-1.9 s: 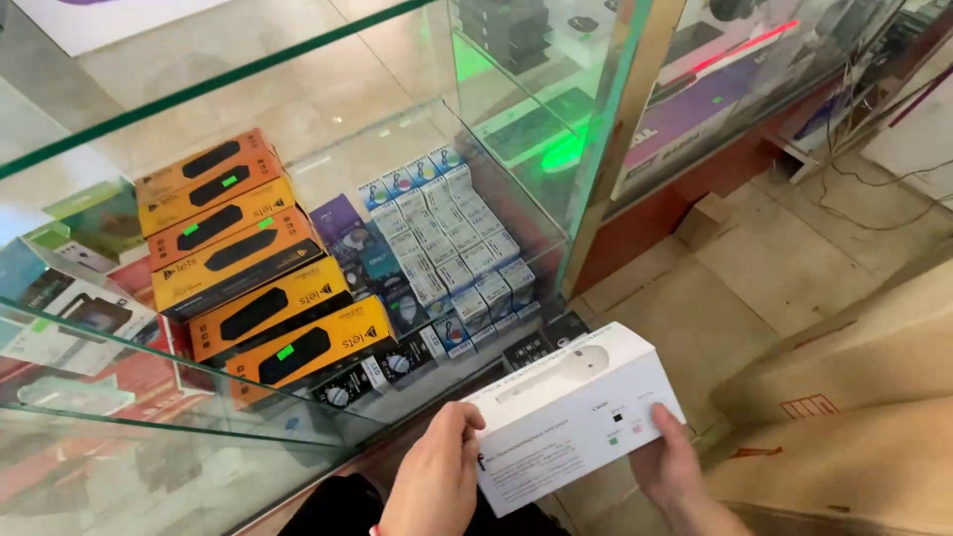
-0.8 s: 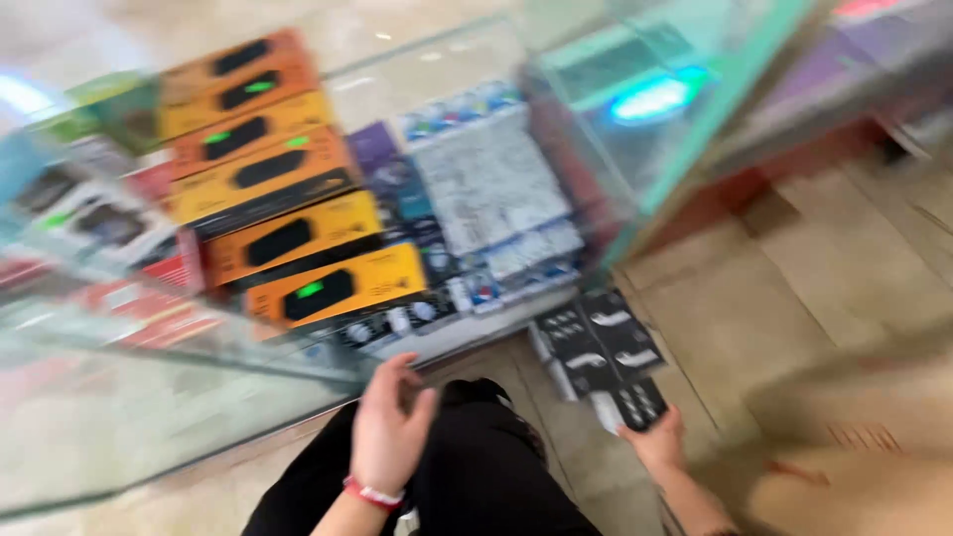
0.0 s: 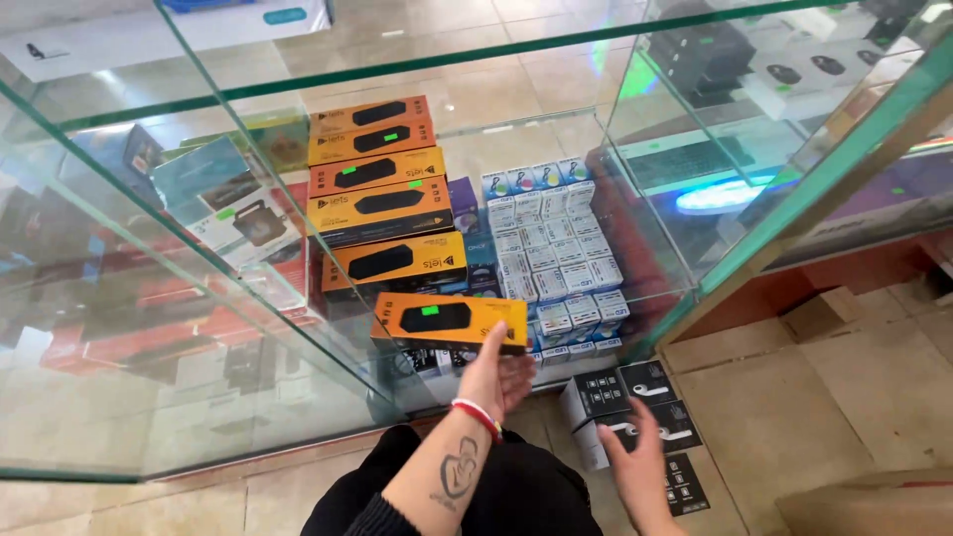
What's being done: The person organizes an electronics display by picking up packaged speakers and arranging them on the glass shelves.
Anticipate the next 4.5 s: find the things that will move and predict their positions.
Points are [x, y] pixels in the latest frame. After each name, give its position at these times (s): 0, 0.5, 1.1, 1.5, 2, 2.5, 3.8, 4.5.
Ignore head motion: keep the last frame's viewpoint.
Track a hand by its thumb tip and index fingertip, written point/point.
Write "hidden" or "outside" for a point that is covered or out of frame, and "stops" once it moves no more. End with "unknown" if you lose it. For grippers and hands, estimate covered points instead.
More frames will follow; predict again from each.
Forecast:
orange speaker box: [450, 322] [631, 418] [679, 405] [643, 385] [623, 378] stops
orange speaker box: [393, 262] [393, 262] [393, 262] [393, 262] [393, 262] [393, 262] [655, 420] [644, 412]
left hand: [506, 323]/[524, 343] [604, 448]/[608, 443] [530, 429]/[539, 426] [527, 426]/[535, 430] [518, 425]/[526, 428] [509, 388]/[514, 373] [607, 484]/[605, 410] [598, 470]/[607, 421]
right hand: [597, 424]/[630, 395] [700, 458]/[692, 447] [734, 427]/[727, 427] [699, 378]/[687, 388] [662, 370]/[670, 384] [652, 393]/[670, 386] [657, 422]/[644, 428] [643, 421]/[654, 418]

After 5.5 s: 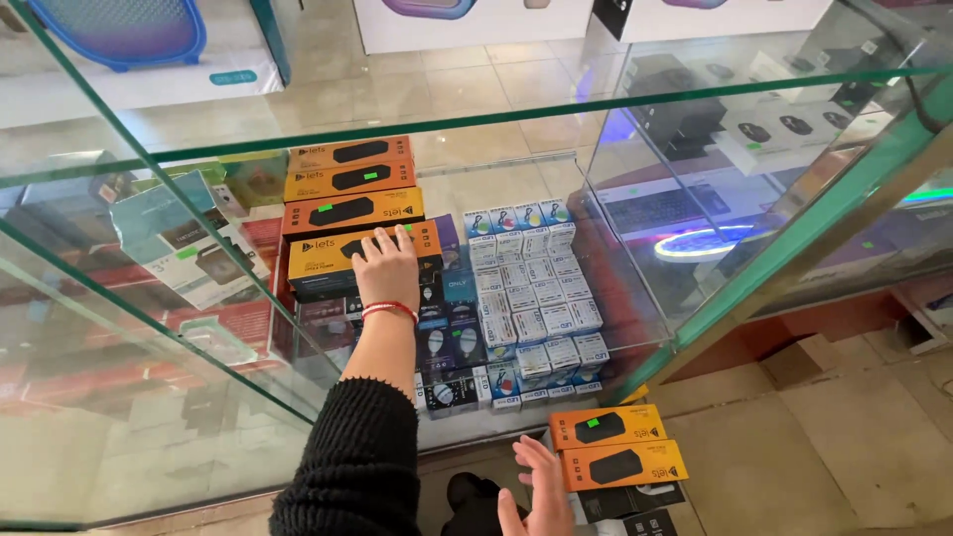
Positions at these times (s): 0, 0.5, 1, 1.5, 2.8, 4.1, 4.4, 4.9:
orange speaker box: [363, 252] [597, 412] [673, 508] [642, 509] hidden [629, 522] stops
orange speaker box: hidden [363, 271] [363, 271] [363, 271] [369, 266] [597, 389] [648, 483] [664, 479]
left hand: [398, 266]/[396, 227] [631, 453]/[635, 378] outside/[580, 497] [516, 521]/[527, 495] [416, 299]/[399, 268] [619, 421]/[590, 355] [677, 489]/[620, 441] [607, 486]/[602, 464]
right hand: [502, 476]/[513, 442] outside/[550, 498] [653, 520]/[663, 519] [631, 517]/outside [539, 412]/[532, 414] [560, 493]/[587, 414] [641, 516]/[657, 461] [683, 502]/[685, 474]

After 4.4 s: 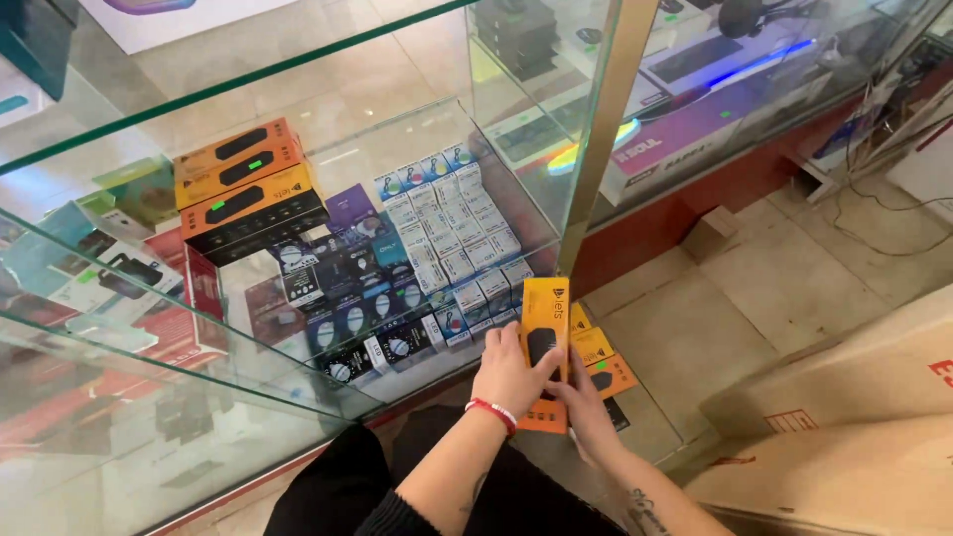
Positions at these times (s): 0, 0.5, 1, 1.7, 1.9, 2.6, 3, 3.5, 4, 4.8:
orange speaker box: [545, 353] [592, 357] [594, 345] stops
orange speaker box: [249, 204] [249, 204] [249, 204] [249, 204] [251, 207] [329, 234] [489, 340] [567, 379] [568, 368] [554, 356]
left hand: [560, 349]/[521, 328] [520, 367]/[517, 353] [514, 357]/[511, 341] [314, 235]/[292, 190] [307, 221]/[295, 189] [396, 251]/[381, 209] [541, 388]/[550, 354] [500, 407]/[507, 352] [490, 404]/[491, 364] [415, 302]/[414, 275]
right hand: [545, 380]/[561, 337] [608, 370]/[610, 348] [614, 356]/[613, 336] [441, 369]/[435, 351] [441, 368]/[433, 351] [444, 348]/[435, 337] [567, 382]/[540, 369] [595, 419]/[588, 423] [595, 411]/[594, 414] [479, 406]/[498, 353]

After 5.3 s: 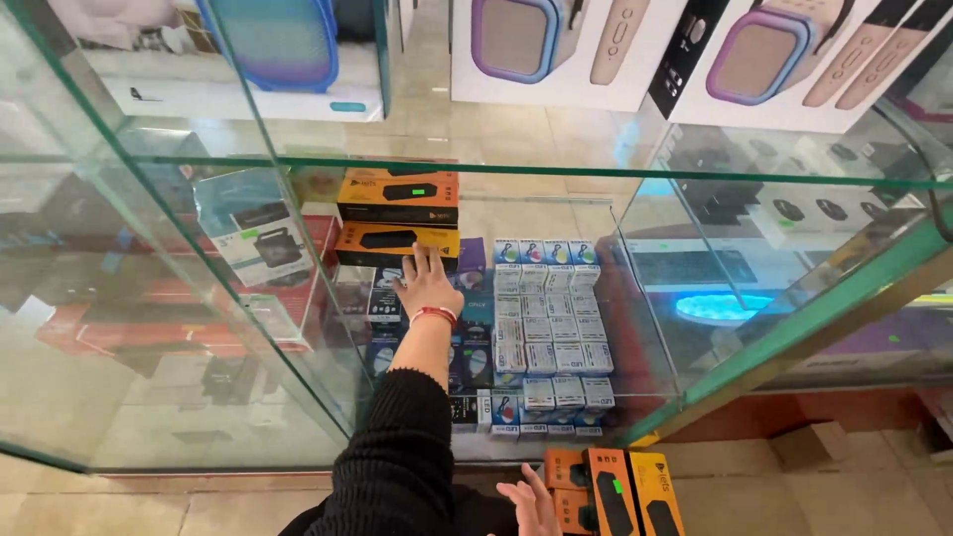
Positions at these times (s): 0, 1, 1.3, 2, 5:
orange speaker box: [398, 243] [506, 367] [544, 468] outside outside
orange speaker box: [399, 194] [399, 194] [399, 194] [399, 194] [458, 272]
left hand: [450, 290]/[431, 245] [513, 434]/[537, 402] [548, 489]/[505, 452] [580, 534]/outside [478, 291]/[478, 299]
right hand: [481, 516]/[496, 481] [543, 423]/[540, 420] outside/[572, 520] outside [465, 515]/[464, 520]

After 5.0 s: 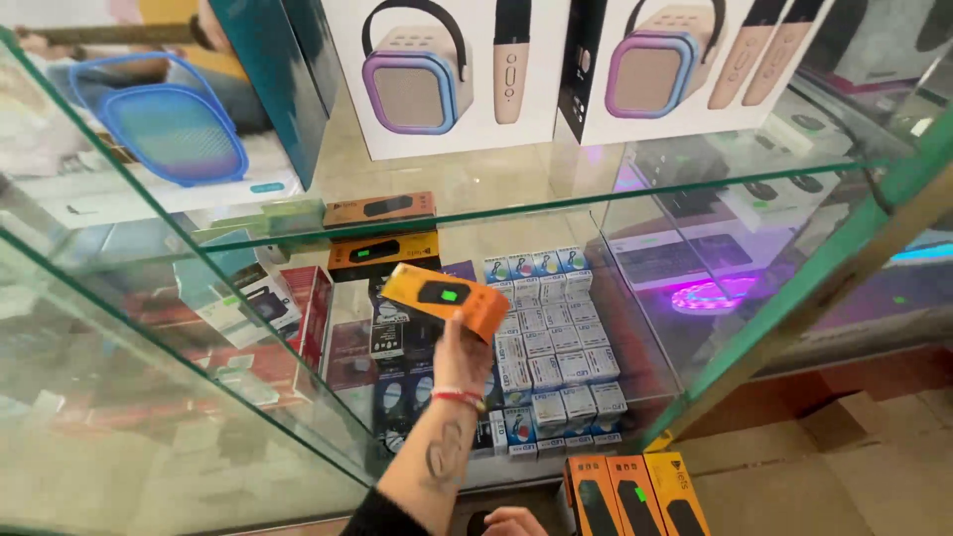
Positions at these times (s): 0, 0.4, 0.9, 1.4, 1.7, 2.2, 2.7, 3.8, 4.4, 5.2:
orange speaker box: [444, 298] outside [653, 506] [635, 477] stops
orange speaker box: [383, 252] [383, 252] [383, 252] [383, 252] [383, 252] [383, 252] [435, 293] outside [646, 522] [653, 520]
left hand: [464, 313]/[468, 321] outside outside outside [548, 480]/[548, 474] [421, 301]/[406, 261] [457, 329]/[459, 301] outside/[609, 530] outside/[579, 491] [408, 225]/[410, 248]
right hand: outside outside/[607, 526] [672, 500]/[664, 519] [649, 479]/[655, 485] [559, 512]/[585, 482] [519, 496]/[516, 475] [488, 499]/[504, 460] outside [607, 530]/[650, 510] [502, 513]/[499, 496]

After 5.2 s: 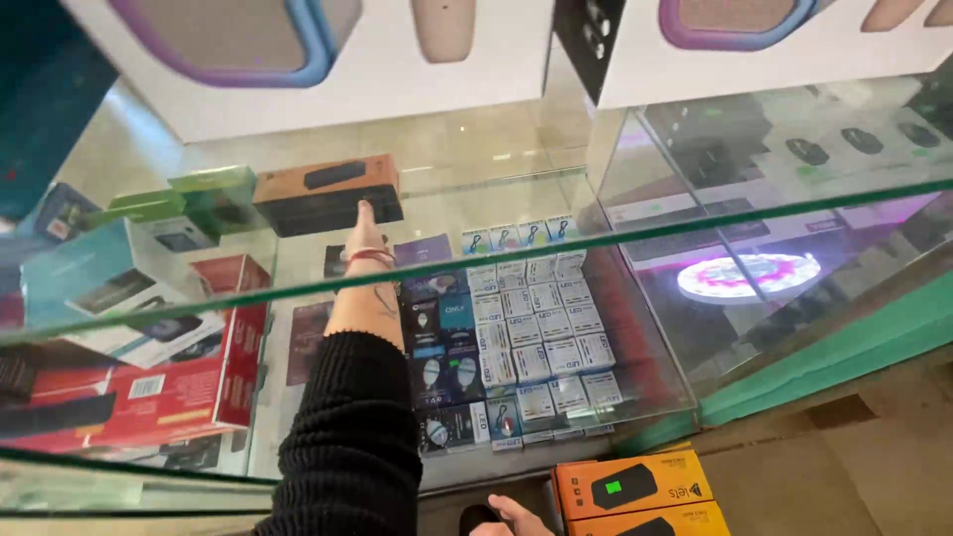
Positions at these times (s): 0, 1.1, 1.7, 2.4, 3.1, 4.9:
orange speaker box: [328, 185] [363, 195] outside outside outside outside
orange speaker box: hidden [330, 228] [330, 228] [330, 228] [330, 228] [531, 326]
left hand: [365, 197]/[372, 224] [387, 204]/[401, 223] outside outside outside [479, 333]/[492, 280]
right hand: [486, 531]/[483, 507] [469, 520]/outside outside outside outside outside

